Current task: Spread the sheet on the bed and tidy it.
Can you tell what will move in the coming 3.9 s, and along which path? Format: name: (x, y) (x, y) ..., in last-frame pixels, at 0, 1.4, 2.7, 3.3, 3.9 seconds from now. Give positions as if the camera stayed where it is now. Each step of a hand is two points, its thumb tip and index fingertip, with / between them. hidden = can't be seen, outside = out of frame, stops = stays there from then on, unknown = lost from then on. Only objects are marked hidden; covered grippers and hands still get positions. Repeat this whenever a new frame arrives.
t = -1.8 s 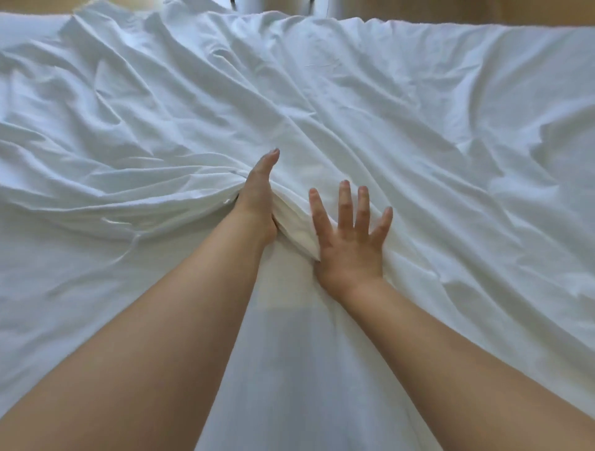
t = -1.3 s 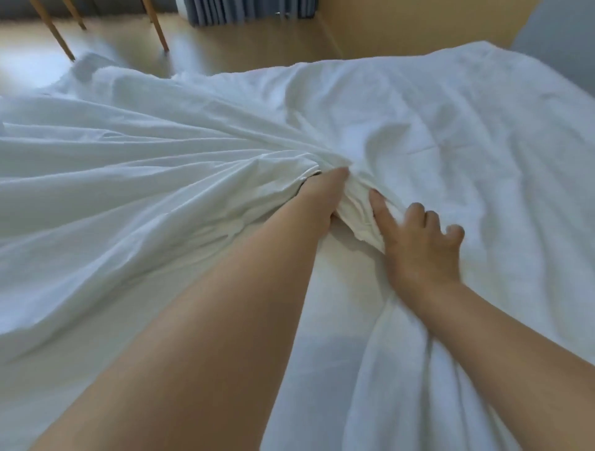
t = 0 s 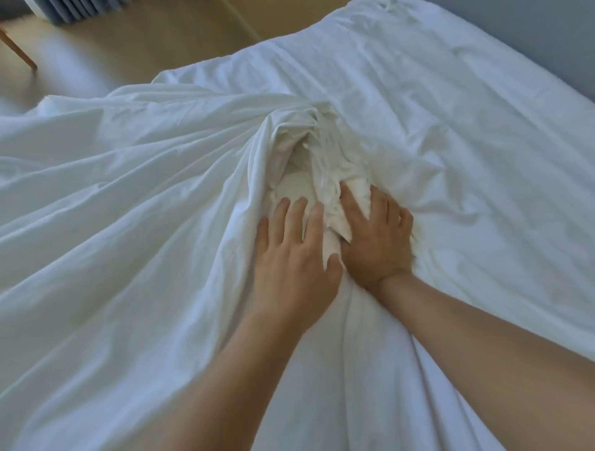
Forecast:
white sheet: (363, 186) (359, 113) (390, 202) outside outside
left hand: (334, 257)/(314, 205) (329, 70)/(315, 47) (394, 381)/(396, 365) outside/(400, 396) outside
right hand: (345, 228)/(349, 183) (341, 226)/(365, 180) (342, 225)/(365, 182) (424, 390)/(447, 311) outside

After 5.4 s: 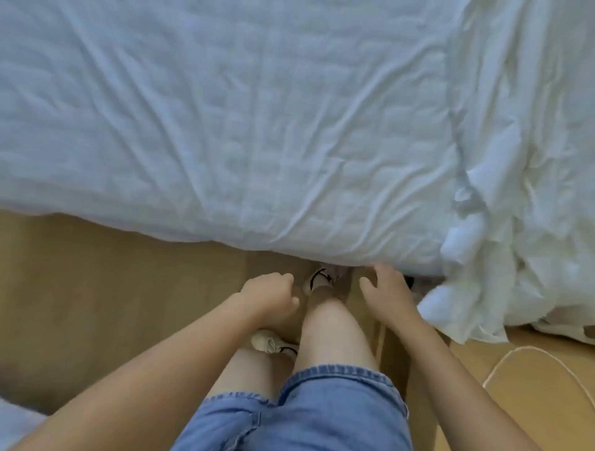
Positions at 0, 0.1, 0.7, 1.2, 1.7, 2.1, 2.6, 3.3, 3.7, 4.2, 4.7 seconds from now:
left hand: (296, 293)/(285, 289) (232, 321)/(226, 311) outside outside outside outside outside outside outside outside outside
right hand: (362, 276)/(365, 263) (295, 288)/(298, 266) outside outside outside outside outside outside outside outside outside

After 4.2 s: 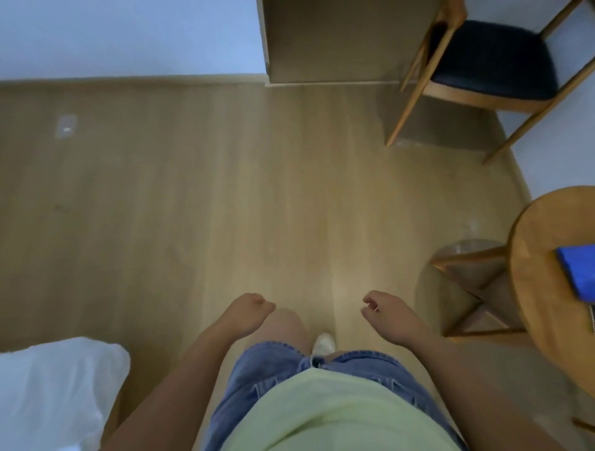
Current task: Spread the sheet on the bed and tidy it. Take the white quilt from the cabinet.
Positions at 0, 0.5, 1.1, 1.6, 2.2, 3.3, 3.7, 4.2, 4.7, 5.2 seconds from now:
left hand: (273, 305)/(265, 318) (267, 116)/(263, 123) outside outside outside outside outside outside outside outside
right hand: (362, 306)/(363, 299) (335, 107)/(337, 114) outside outside outside outside outside outside outside outside

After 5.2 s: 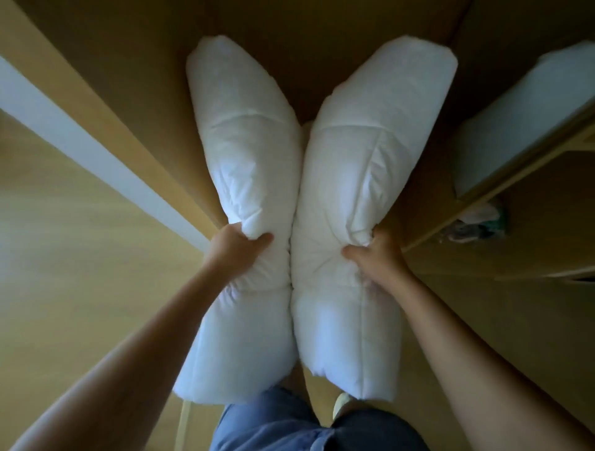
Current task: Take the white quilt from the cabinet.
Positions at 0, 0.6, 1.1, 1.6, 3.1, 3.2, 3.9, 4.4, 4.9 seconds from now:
white quilt: (296, 237) outside outside outside outside outside outside outside outside
left hand: (270, 233)/(259, 237) outside outside outside outside outside outside outside outside
right hand: (345, 248)/(351, 242) outside outside outside outside outside outside outside outside

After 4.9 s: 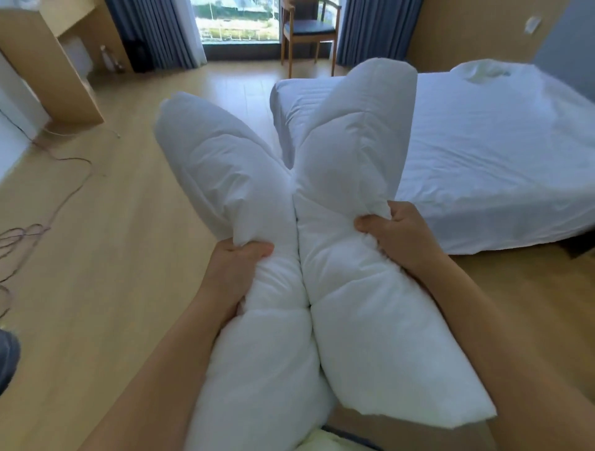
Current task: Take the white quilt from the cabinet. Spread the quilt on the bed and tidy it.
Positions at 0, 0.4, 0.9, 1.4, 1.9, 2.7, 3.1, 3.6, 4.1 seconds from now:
white quilt: (300, 251) (401, 132) (468, 51) (449, 45) (425, 106) (407, 92) (407, 92) (445, 102) (473, 91)
left hand: (271, 244)/(274, 247) (396, 103)/(400, 102) (468, 24)/(466, 21) (453, 21)/(449, 25) (433, 89)/(421, 94) (377, 74)/(368, 68) (408, 102)/(398, 103) (468, 99)/(457, 113) (493, 92)/(491, 93)
right hand: (356, 218)/(364, 230) (447, 95)/(462, 90) (509, 13)/(526, 4) (477, 20)/(479, 21) (439, 87)/(442, 87) (375, 72)/(369, 74) (421, 107)/(419, 103) (472, 108)/(469, 99) (507, 103)/(504, 86)

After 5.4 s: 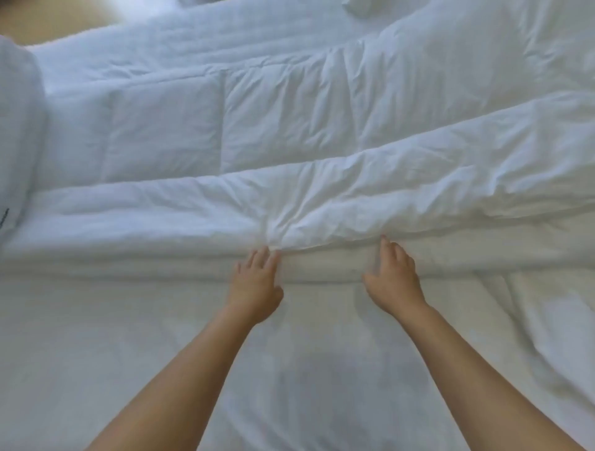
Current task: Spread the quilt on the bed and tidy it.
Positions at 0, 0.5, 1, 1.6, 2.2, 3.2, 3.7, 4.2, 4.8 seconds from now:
white quilt: (279, 167) (279, 167) (279, 167) (279, 167) (279, 167) (279, 167) (14, 133) (3, 141) outside
left hand: (278, 281)/(274, 244) outside outside outside outside outside outside/(20, 109) outside/(11, 143) outside
right hand: (367, 269)/(384, 236) outside outside outside outside outside (2, 165)/(44, 158) outside/(4, 178) outside

